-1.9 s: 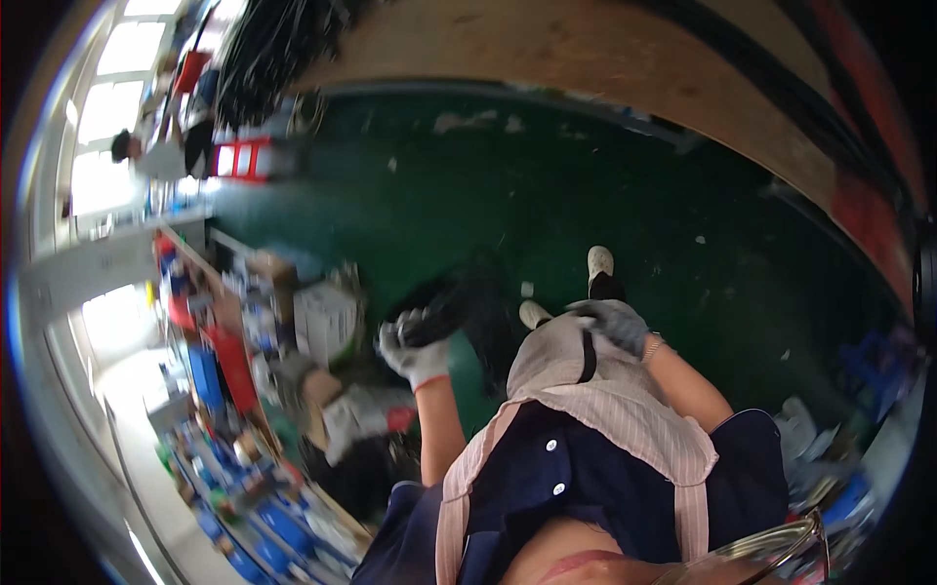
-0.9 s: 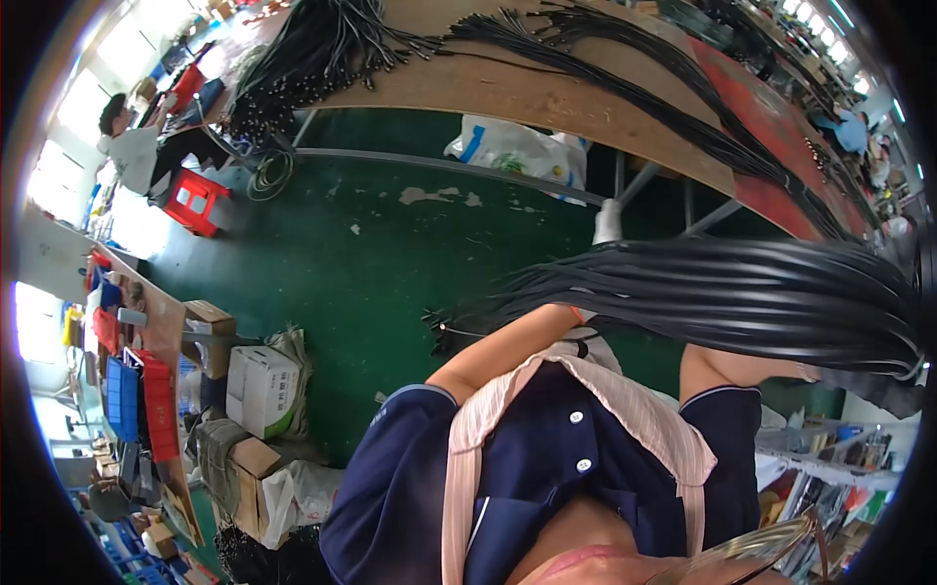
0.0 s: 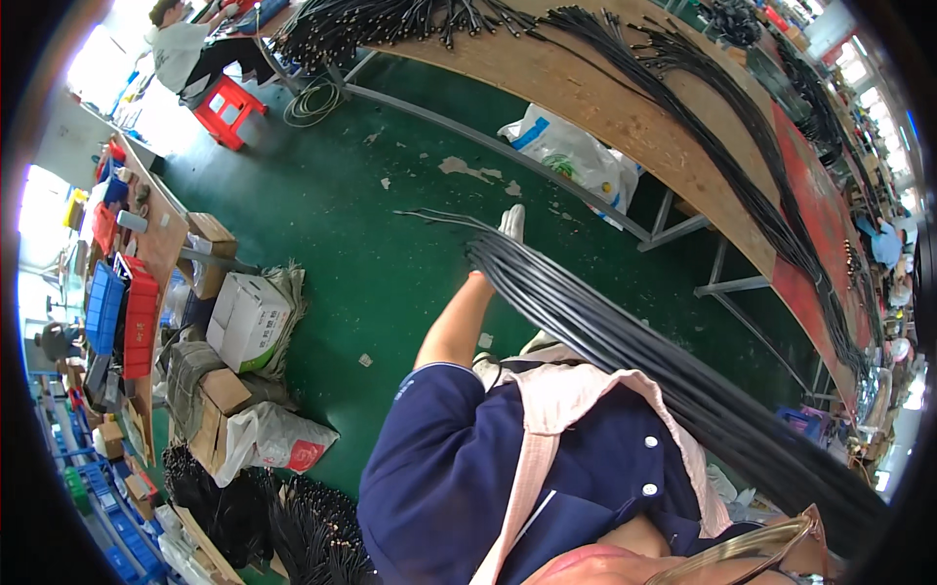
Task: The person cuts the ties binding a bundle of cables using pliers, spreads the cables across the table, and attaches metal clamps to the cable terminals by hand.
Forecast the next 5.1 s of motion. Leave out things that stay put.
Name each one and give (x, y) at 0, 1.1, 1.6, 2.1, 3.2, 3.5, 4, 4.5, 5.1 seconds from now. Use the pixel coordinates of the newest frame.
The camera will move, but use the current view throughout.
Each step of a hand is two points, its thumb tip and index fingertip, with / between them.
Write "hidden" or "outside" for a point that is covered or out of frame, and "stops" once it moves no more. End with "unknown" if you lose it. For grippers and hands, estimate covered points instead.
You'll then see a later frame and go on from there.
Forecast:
black cable bundle: (688, 383) (751, 195) (743, 197) (807, 338) (859, 274) (851, 275) (898, 318) (903, 387) (872, 391)
white cable tie: hidden hidden hidden hidden (771, 211) (758, 176) (815, 128) hidden hidden
left hand: (509, 228)/(507, 227) outside (580, 114)/(561, 105) (651, 137)/(647, 139) (832, 327)/(840, 322) (863, 321)/(873, 313) (901, 265)/(896, 262) (898, 343)/(899, 338) (863, 326)/(861, 328)
right hand: (785, 349)/(799, 323) (795, 311)/(799, 304) (828, 341)/(831, 339) (888, 397)/(896, 385) (812, 290)/(811, 288) (779, 371)/(785, 359) (836, 409)/(840, 399) (878, 419)/(883, 403) (851, 435)/(853, 429)

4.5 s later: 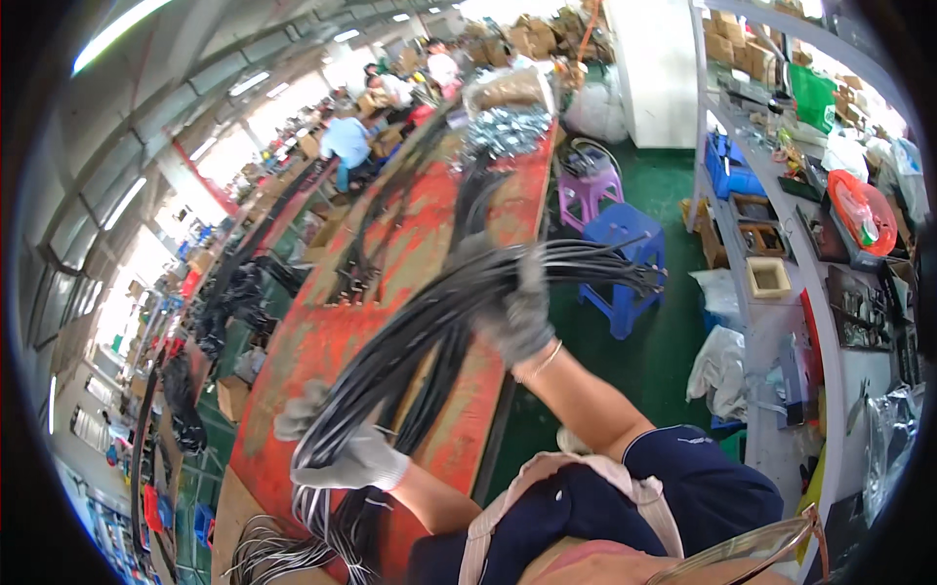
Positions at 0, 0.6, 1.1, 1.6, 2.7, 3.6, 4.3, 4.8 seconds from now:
black cable bundle: (373, 373) (489, 286) (492, 309) (501, 309) (437, 482) (406, 513) stops
blue-handled pliers: hidden hidden hidden hidden hidden (864, 382) (733, 467) (602, 504)
left hand: (302, 474)/(296, 435) (385, 392)/(392, 391) (429, 407)/(436, 402) (459, 400)/(459, 399) (451, 442)/(431, 466) (735, 327)/(751, 334) (856, 439)/(856, 449) (634, 487)/(625, 490)
right hand: (551, 244)/(503, 245) (587, 185)/(576, 186) (509, 202)/(507, 206) (514, 212)/(513, 216) (499, 245)/(489, 241) (530, 346)/(516, 358) (588, 378)/(586, 389) (555, 490)/(536, 507)

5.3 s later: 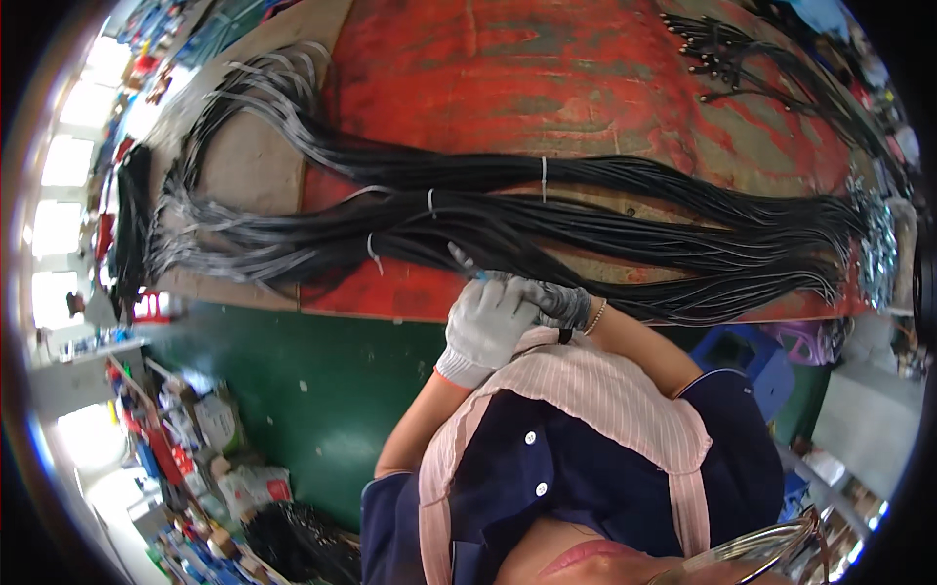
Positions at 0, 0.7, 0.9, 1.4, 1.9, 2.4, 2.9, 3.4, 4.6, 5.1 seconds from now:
black cable bundle: (439, 249) (439, 249) (439, 249) (439, 249) (439, 249) (439, 249) (439, 249) (439, 249) (365, 253) (333, 255)
black cable bundle: (527, 170) (520, 184) (518, 185) (465, 173) stops
blue-handled pliers: (471, 268) (580, 168) (585, 173) (592, 171) (493, 181) (467, 197) (473, 202) (477, 203) (410, 245) (406, 236)
white cable tie: (543, 175) (543, 175) (543, 175) (558, 172) (398, 226) hidden hidden hidden (420, 304) (416, 298)
white cable tie: (430, 202) (430, 202) (430, 202) (430, 202) (430, 202) (430, 202) (430, 202) (410, 213) (377, 289) (365, 287)
left hand: (535, 318)/(525, 302) (561, 201)/(542, 212) (557, 199)/(544, 211) (554, 189)/(549, 198) (408, 243)/(411, 239) (433, 247)/(435, 230) (446, 237)/(440, 237) (430, 213)/(423, 225) (414, 270)/(406, 279) (403, 268)/(401, 280)
right hand: (506, 299)/(476, 274) (602, 190)/(594, 172) (604, 190)/(598, 174) (606, 187)/(604, 173) (518, 200)/(510, 175) (492, 212)/(487, 194) (486, 212)/(497, 204) (486, 223)/(496, 209) (427, 256)/(434, 239) (429, 245)/(437, 233)

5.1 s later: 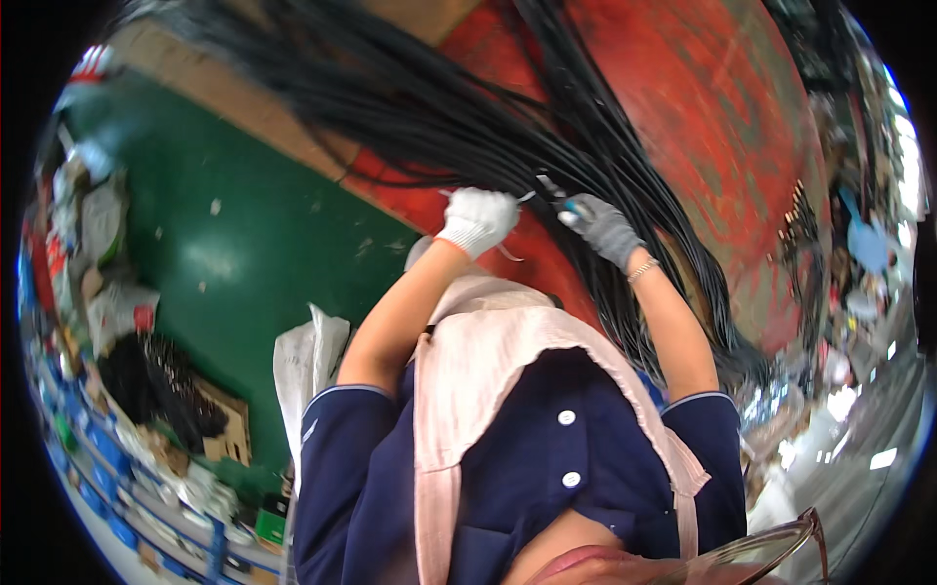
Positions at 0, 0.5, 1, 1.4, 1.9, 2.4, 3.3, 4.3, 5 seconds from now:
blue-handled pliers: (562, 200) (503, 186) (260, 319) (268, 447) (309, 448) (270, 415) (248, 417) (406, 447) (442, 548)
white cable tie: (524, 197) (346, 341) (291, 430) (308, 456) (304, 442) (274, 487) hidden hidden hidden
white woven sack: (307, 366) (307, 366) (307, 366) (307, 366) (324, 388) (313, 395) (286, 427) (308, 457) hidden
left hand: (516, 213)/(499, 219) (369, 335)/(378, 333) (313, 408)/(326, 403) (325, 433)/(338, 425) (310, 422)/(317, 410) (279, 468)/(285, 457) (290, 439)/(298, 434) (466, 431)/(472, 433) (557, 441)/(560, 439)
right hand: (566, 219)/(573, 207) (513, 209)/(507, 190) (286, 333)/(273, 322) (280, 453)/(275, 437) (319, 454)/(314, 447) (281, 418)/(278, 415) (261, 423)/(261, 421) (396, 439)/(402, 438) (436, 547)/(439, 551)

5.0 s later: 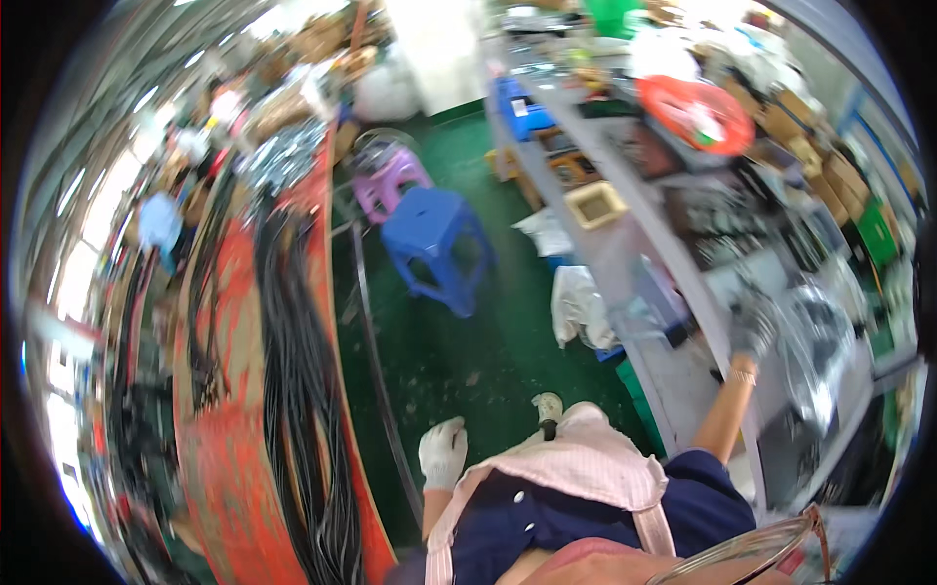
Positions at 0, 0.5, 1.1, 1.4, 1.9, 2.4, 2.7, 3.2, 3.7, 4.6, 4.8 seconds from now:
black cable bundle: (307, 461) (307, 461) (307, 461) (307, 461) (305, 288) (305, 285) (305, 281) (300, 289) (288, 292) stops
black cable bundle: (278, 431) (278, 431) (278, 431) (278, 431) (278, 431) (278, 431) (278, 431) (278, 431) (342, 376) (350, 359) (353, 350)
left hand: (465, 427)/(464, 420) (383, 337)/(379, 331) (330, 263)/(308, 254) (301, 239)/(283, 240) (309, 238)/(292, 237) (308, 234)/(294, 232) (309, 232)/(293, 230) (306, 231)/(292, 238) (295, 237)/(268, 245) (290, 245)/(269, 251) (288, 264)/(266, 272)
right hand: (752, 304)/(755, 289) (544, 179)/(546, 166) (345, 194)/(335, 178) (308, 225)/(286, 219) (317, 220)/(295, 224) (317, 218)/(299, 223) (319, 217)/(304, 224) (320, 220)/(305, 227) (291, 213)/(299, 224) (288, 225)/(269, 224) (297, 231)/(270, 240)

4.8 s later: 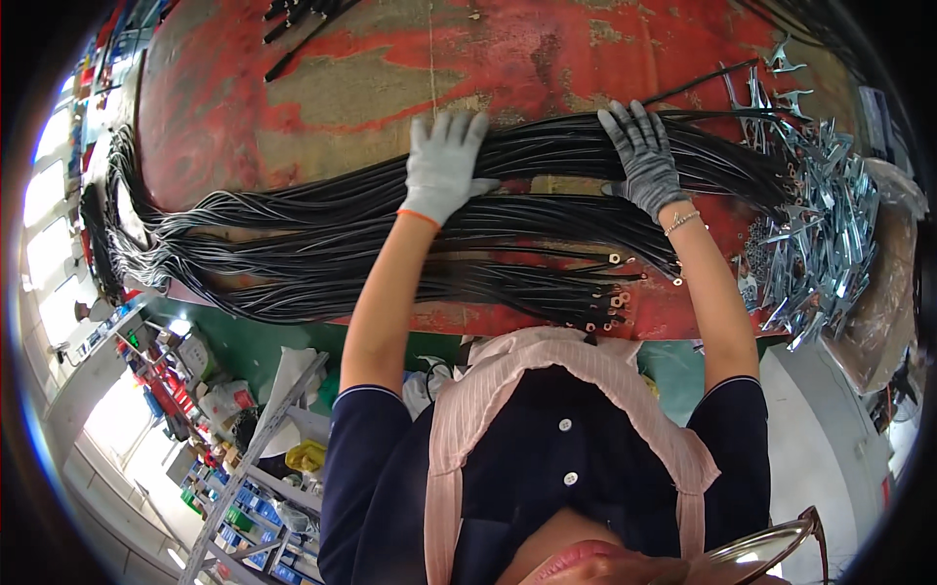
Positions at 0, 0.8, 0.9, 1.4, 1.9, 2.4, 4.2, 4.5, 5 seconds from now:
black cable bundle: (425, 178) (337, 193) (344, 196) (394, 147) (431, 107) (474, 111) (645, 55) hidden hidden
left hand: (497, 178)/(486, 113) (291, 177)/(264, 225) (302, 177)/(266, 221) (240, 163)/(221, 170) (493, 125)/(492, 68) (609, 160)/(614, 98) (643, 118)/(619, 77) (652, 101)/(646, 58) (645, 84)/(643, 43)
right hand: (608, 183)/(605, 107) (591, 136)/(591, 84) (599, 140)/(601, 89) (497, 147)/(495, 96) (502, 145)/(499, 91) (675, 313)/(694, 300) (545, 322)/(562, 317) (513, 240)/(515, 228) (527, 240)/(526, 237)

